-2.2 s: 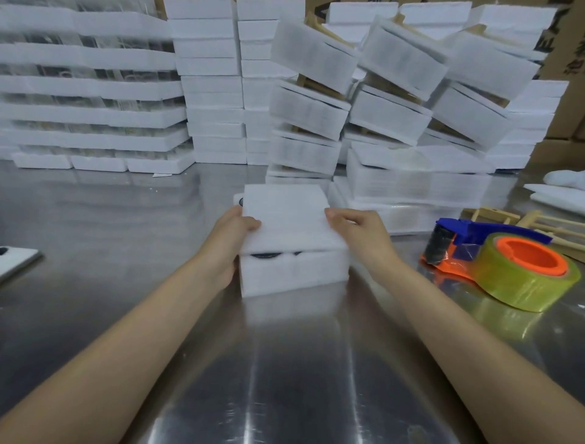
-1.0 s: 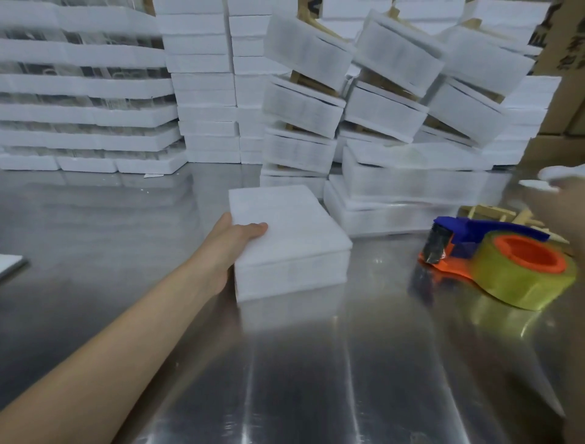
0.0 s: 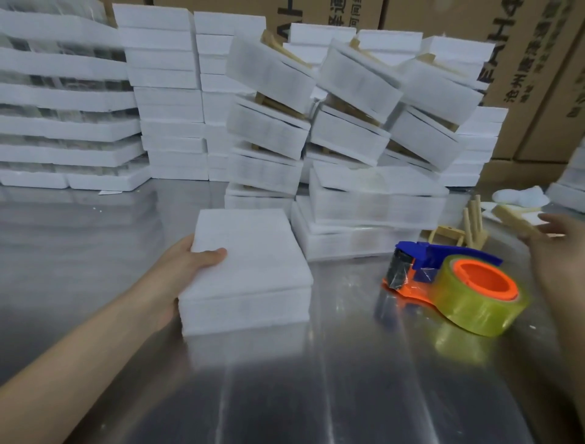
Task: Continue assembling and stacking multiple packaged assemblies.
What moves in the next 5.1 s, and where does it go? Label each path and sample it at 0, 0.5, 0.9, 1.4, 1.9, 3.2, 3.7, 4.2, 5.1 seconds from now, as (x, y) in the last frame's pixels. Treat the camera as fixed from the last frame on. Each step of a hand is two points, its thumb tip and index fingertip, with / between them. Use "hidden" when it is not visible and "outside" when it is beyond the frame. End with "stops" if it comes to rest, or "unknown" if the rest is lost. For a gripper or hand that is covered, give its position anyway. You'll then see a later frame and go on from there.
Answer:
white foam box: (247, 270) (245, 270) (244, 277) (235, 281) (245, 270) stops
white foam box: (377, 195) (377, 195) (377, 195) (377, 195) (362, 192) (301, 171) stops
wooden three-peg rack: (516, 222) (289, 144) (231, 236) (235, 238) (243, 239) stops
blue and orange tape dispenser: (455, 284) (455, 284) (455, 284) (455, 284) (455, 284) (455, 284) (401, 242) (326, 185) (306, 212)
left hand: (226, 249)/(230, 237) (227, 251)/(231, 240) (228, 249)/(229, 233) (206, 225)/(211, 232) (204, 232)/(223, 235) (198, 229)/(225, 239) (165, 207)/(194, 216) (227, 172)/(270, 241) (203, 175)/(271, 216)
right hand: (525, 225)/(540, 216) (296, 198)/(292, 170) (279, 253)/(253, 247) (230, 258)/(215, 257) (369, 220)/(369, 172) (409, 206)/(423, 171) unknown

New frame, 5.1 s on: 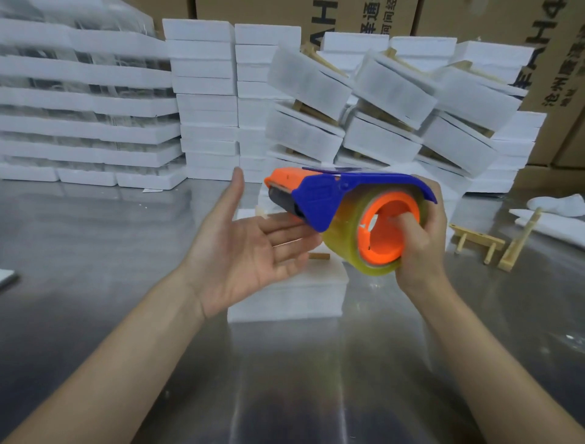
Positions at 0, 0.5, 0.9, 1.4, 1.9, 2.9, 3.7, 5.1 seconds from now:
white foam box: (287, 279) (287, 279) (287, 279) (287, 279) (287, 279) (286, 267) (260, 273) (251, 269)
wooden three-peg rack: (315, 255) (315, 255) (315, 255) (315, 255) (315, 255) (315, 255) (243, 225) (261, 233)
blue and orange tape dispenser: (355, 212) (357, 192) (389, 194) (378, 204) (377, 213) (379, 214) (370, 229) (402, 262)
left hand: (261, 177)/(316, 215) (269, 195)/(281, 208) (200, 197)/(212, 206) (228, 227)/(228, 233) (233, 232)/(233, 226) (232, 244)/(235, 233) (316, 234)/(321, 244) (335, 238)/(325, 229)
right hand: (390, 209)/(398, 180) (382, 195)/(415, 145) (425, 199)/(424, 161) (411, 210)/(417, 172) (403, 217)/(413, 180) (404, 215)/(418, 182) (398, 246)/(412, 204) (456, 273)/(424, 225)

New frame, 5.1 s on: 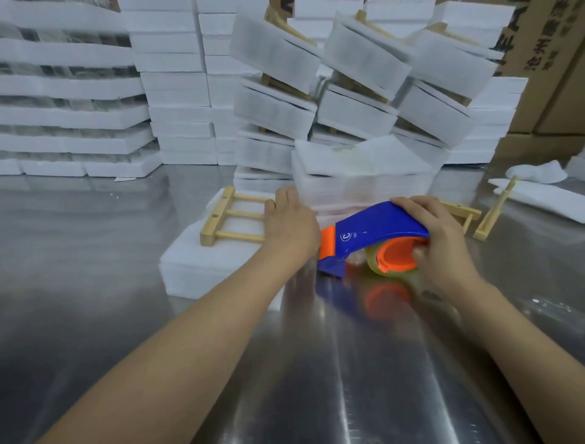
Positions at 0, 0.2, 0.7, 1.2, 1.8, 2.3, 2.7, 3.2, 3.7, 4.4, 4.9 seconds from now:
white foam box: (224, 255) (225, 254) (225, 253) (221, 252) (222, 252) (224, 253) (241, 252) (233, 249) (192, 235) (180, 203) (180, 203)
white foam box: (364, 171) (364, 171) (364, 171) (364, 171) (364, 171) (364, 171) (364, 171) (364, 171) (364, 171) (363, 172) (353, 185)
wooden three-peg rack: (232, 217) (232, 217) (231, 216) (230, 217) (230, 217) (231, 216) (242, 219) (233, 217) (192, 205) (179, 178) (179, 178)
blue and orange tape dispenser: (375, 238) (375, 235) (370, 236) (485, 242) (474, 259) stops
left hand: (309, 218)/(300, 210) (310, 223)/(301, 213) (311, 221)/(309, 216) (307, 225)/(301, 216) (311, 215)/(308, 213) (312, 220)/(308, 218) (258, 175)/(273, 170) (202, 212)/(225, 223) (150, 195)/(181, 223) (155, 229)/(130, 186) (218, 215)/(231, 216)
right hand: (428, 246)/(397, 199) (431, 241)/(398, 195) (424, 240)/(395, 194) (526, 250)/(517, 248) (323, 246)/(311, 240) (317, 246)/(323, 234) (302, 252)/(296, 242) (266, 225)/(273, 216) (216, 236)/(227, 207) (299, 205)/(322, 163) (336, 199)/(350, 180)

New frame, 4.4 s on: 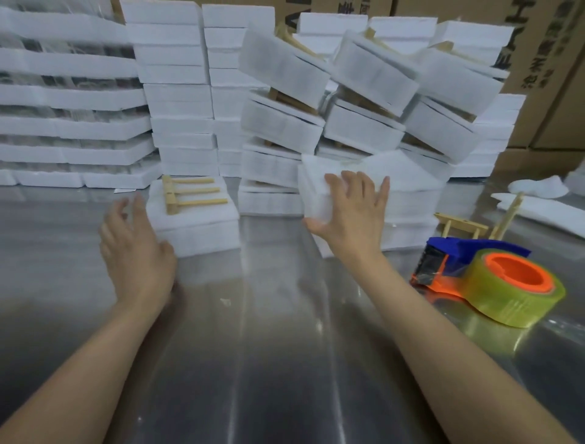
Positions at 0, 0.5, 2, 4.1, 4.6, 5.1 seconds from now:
white foam box: (373, 188) (366, 202) (304, 294) stops
wooden three-peg rack: (461, 226) (461, 226) (461, 226) (461, 226) (458, 224) (419, 131)
left hand: (159, 245)/(134, 202) (225, 232)/(238, 233) (356, 261)/(334, 225) (228, 216)/(235, 195) (255, 242)/(226, 214) (261, 252)/(246, 228)
right hand: (307, 221)/(331, 178) (349, 217)/(362, 196) (340, 265)/(337, 266) (484, 229)/(483, 228) (464, 220)/(476, 230) (464, 71)/(441, 75)

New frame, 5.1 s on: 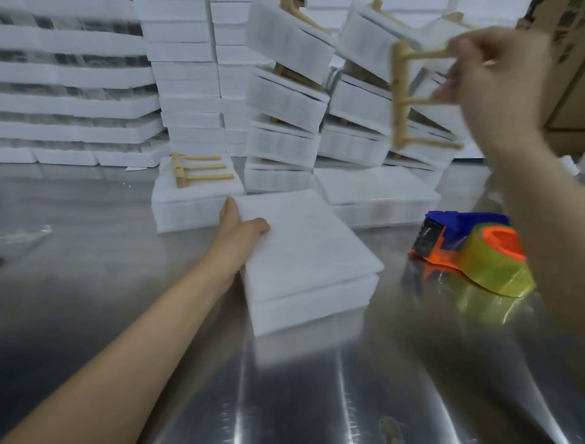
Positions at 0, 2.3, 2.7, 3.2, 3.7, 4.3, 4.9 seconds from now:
wooden three-peg rack: (416, 98) (293, 231) stops
blue and orange tape dispenser: (475, 251) (457, 165) (379, 162) (371, 162) (381, 166) (373, 191) (370, 199)
left hand: (265, 222)/(251, 200) (226, 146)/(254, 151) (280, 142)/(341, 206) (294, 152)/(313, 182) (181, 168)/(179, 195) (228, 242)/(212, 272) (218, 231)/(221, 224)
right hand: (465, 38)/(443, 43) (493, 175)/(481, 169) (422, 175)/(423, 154) (403, 180)/(419, 136) (412, 162)/(413, 134) (402, 185)/(401, 167) (394, 197)/(399, 181)

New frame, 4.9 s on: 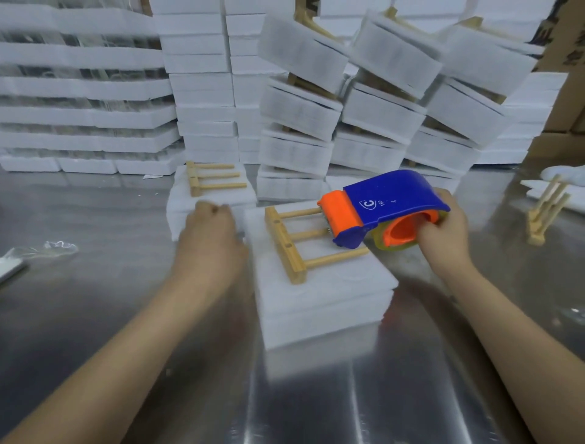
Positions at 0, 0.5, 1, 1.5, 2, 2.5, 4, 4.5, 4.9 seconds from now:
white foam box: (318, 273) (301, 271) (288, 284) (280, 280) (289, 282) (289, 281) (287, 276) (298, 264) (309, 251)
wooden three-peg rack: (302, 241) (292, 242) (281, 266) (284, 250) (269, 240) (270, 240) (283, 244) (297, 237) (312, 229)
blue and orange tape dispenser: (384, 209) (377, 224) (372, 235) (447, 249) (441, 244) (427, 250) (521, 271) stops
left hand: (230, 242)/(232, 234) (367, 314)/(369, 305) (298, 220)/(285, 202) (290, 220)/(283, 198) (360, 236)/(353, 241) (362, 235)/(362, 240) (244, 211)/(271, 220) unknown
right hand: (408, 207)/(414, 191) (409, 233)/(405, 217) (409, 244)/(406, 227) (490, 258)/(481, 217) (485, 252)/(484, 208) (476, 252)/(468, 210) (329, 226)/(308, 235) unknown

